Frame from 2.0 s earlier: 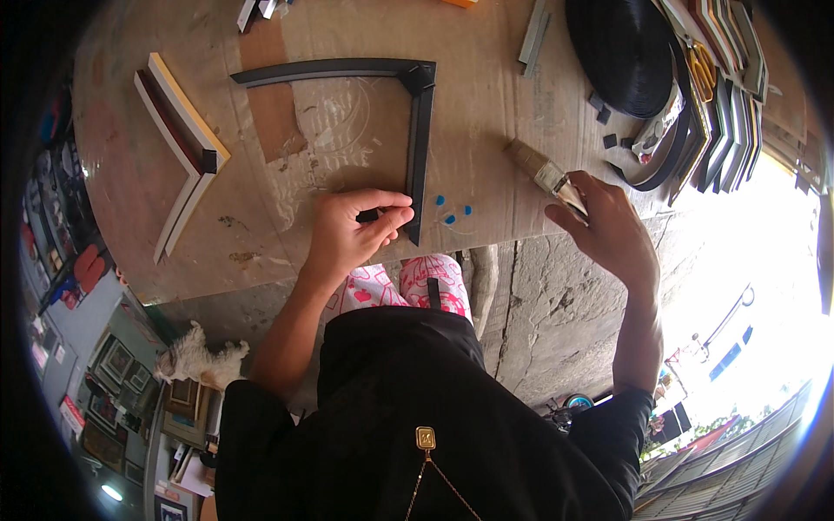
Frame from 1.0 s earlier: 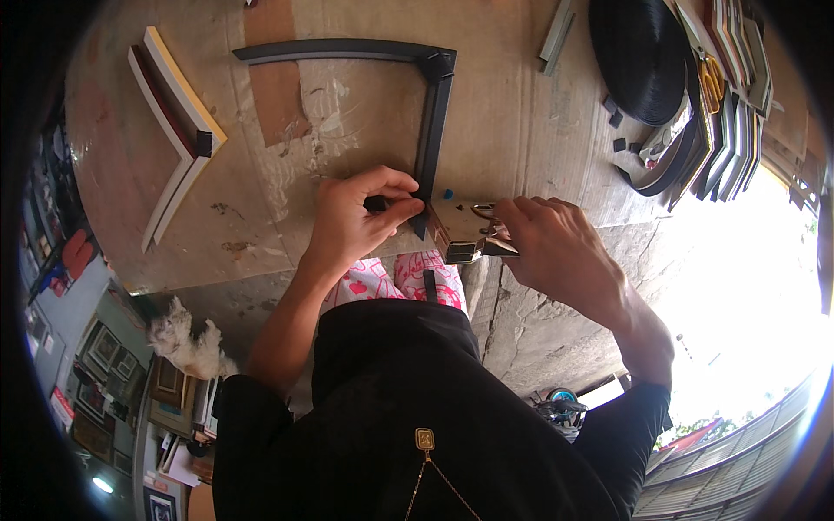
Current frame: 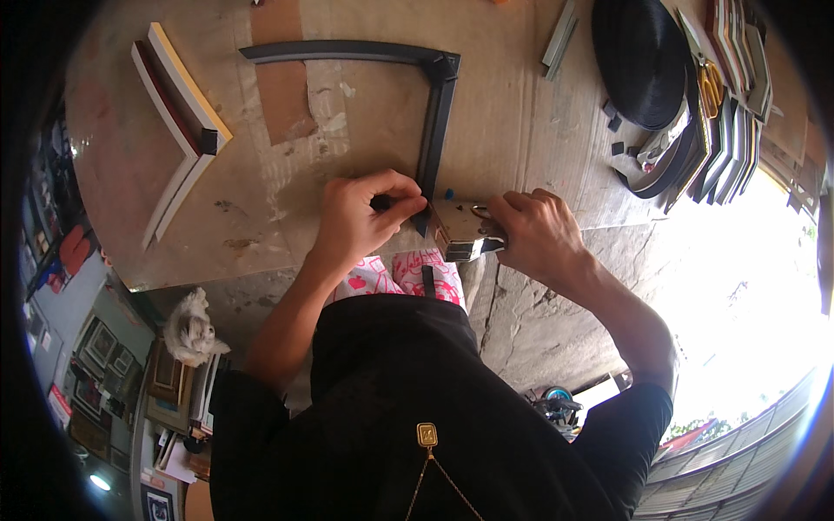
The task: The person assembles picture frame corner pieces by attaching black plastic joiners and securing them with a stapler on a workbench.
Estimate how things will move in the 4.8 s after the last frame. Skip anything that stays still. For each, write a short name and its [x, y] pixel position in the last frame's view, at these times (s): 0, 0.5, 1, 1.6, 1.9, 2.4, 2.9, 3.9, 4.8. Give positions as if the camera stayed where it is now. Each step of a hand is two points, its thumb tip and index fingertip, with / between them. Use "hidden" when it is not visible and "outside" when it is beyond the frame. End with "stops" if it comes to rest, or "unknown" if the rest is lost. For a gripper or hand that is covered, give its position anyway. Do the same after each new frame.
black frame corner piece: [442, 70] [445, 50] [444, 40] [322, 122] [308, 148] [351, 188] [395, 205] stops
metal staple gun: [467, 229] [554, 192] [570, 186] [570, 187] [569, 186] [570, 187] stops
left hand: [421, 204]/[414, 197] [428, 178]/[427, 167] [361, 43]/[338, 17] [358, 191]/[343, 209] [375, 224]/[355, 218] [422, 182]/[403, 174] [425, 139]/[395, 132] [469, 89]/[469, 77] [483, 92]/[475, 70]
right hand: [499, 228]/[499, 216] [556, 223]/[580, 217] [579, 216]/[589, 198] [576, 212]/[584, 195] [574, 211]/[583, 196] [574, 211]/[584, 199] [572, 210]/[583, 199] [568, 213]/[581, 202] [562, 220]/[581, 201]

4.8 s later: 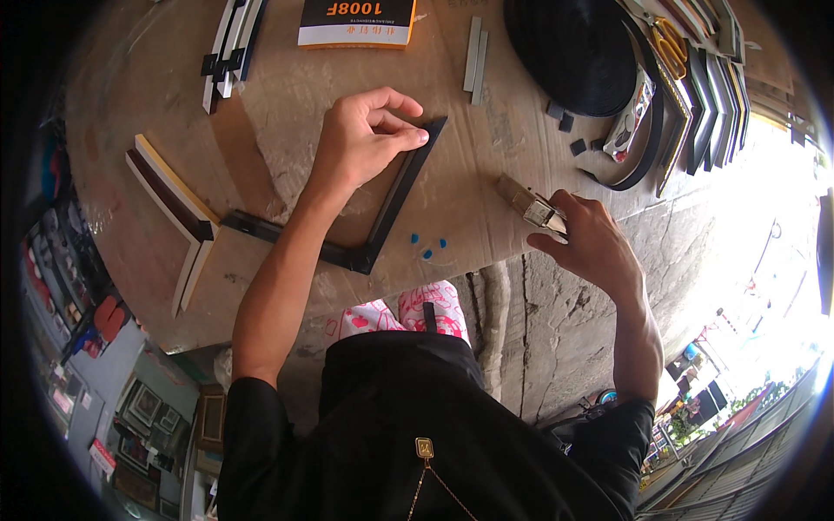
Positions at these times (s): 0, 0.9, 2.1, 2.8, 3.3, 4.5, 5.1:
black frame corner piece: [364, 258] [364, 257] [360, 258] [363, 259] [371, 228] [413, 434] [209, 351]
metal staple gun: [533, 207] [479, 170] [479, 168] [517, 179] [491, 187] [524, 207] [524, 207]
left hand: [423, 135]/[412, 115] [426, 140]/[416, 118] [426, 141]/[414, 120] [428, 137]/[415, 116] [386, 226]/[370, 215] [379, 416]/[356, 394] [182, 331]/[168, 298]
right hand: [535, 237]/[552, 212] [495, 194]/[511, 174] [490, 193]/[507, 174] [500, 211]/[538, 196] [480, 225]/[518, 192] [507, 286]/[508, 279] [365, 210]/[376, 203]

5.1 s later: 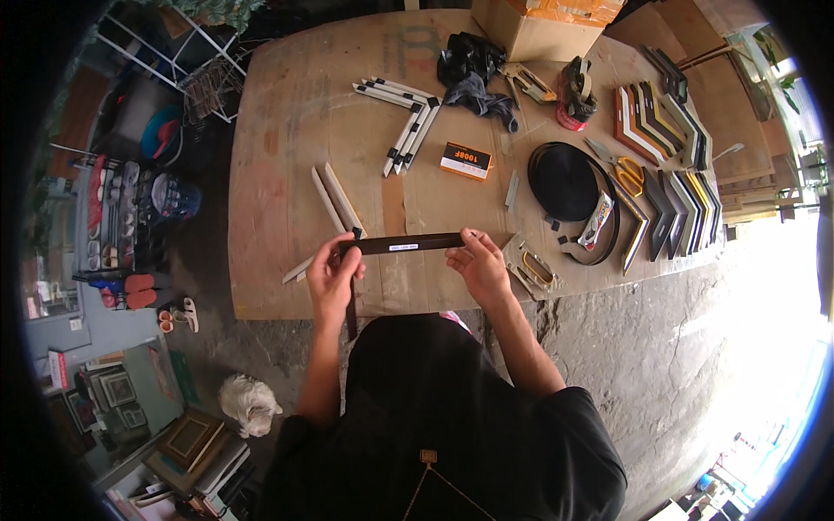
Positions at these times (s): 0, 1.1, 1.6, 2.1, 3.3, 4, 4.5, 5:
black frame corner piece: [397, 244] [404, 116] [407, 113] [412, 106] stops
cream and yellow frame corner piece: [353, 227] [353, 227] [353, 227] [353, 227] [439, 248] [465, 240] [471, 241] [471, 241]
white and brown frame corner piece: [336, 221] [336, 221] [336, 221] [336, 221] [340, 235] [361, 230] stops
small black velcro square: [563, 240] [563, 240] [563, 240] [563, 240] [563, 240] [563, 240] [559, 240] [532, 255]
left hand: [355, 251]/[352, 236] [402, 133]/[401, 113] [411, 125]/[406, 106] [351, 180]/[344, 161] [335, 261]/[325, 248] [465, 263]/[462, 245] [551, 243]/[553, 237] [520, 254]/[525, 251]
right hand: [465, 231]/[466, 234] [490, 279]/[490, 283] [486, 277]/[489, 277] [479, 273]/[484, 274] [449, 266]/[436, 255] [572, 248]/[574, 235] [579, 238]/[585, 234] [554, 250]/[554, 244]

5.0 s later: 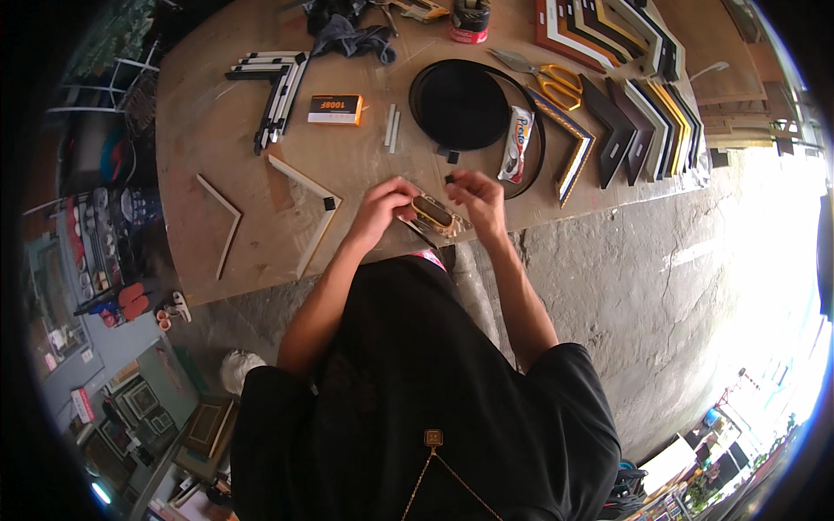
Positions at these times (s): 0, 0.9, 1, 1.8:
small black velcro square: [450, 180] [423, 209] [419, 213] hidden
left hand: [405, 198]/[411, 194] [325, 204]/[325, 208] [321, 209]/[319, 216] [431, 360]/[428, 360]
right hand: [449, 188]/[451, 180] [410, 219]/[412, 210] [401, 225]/[405, 217] [418, 382]/[426, 378]

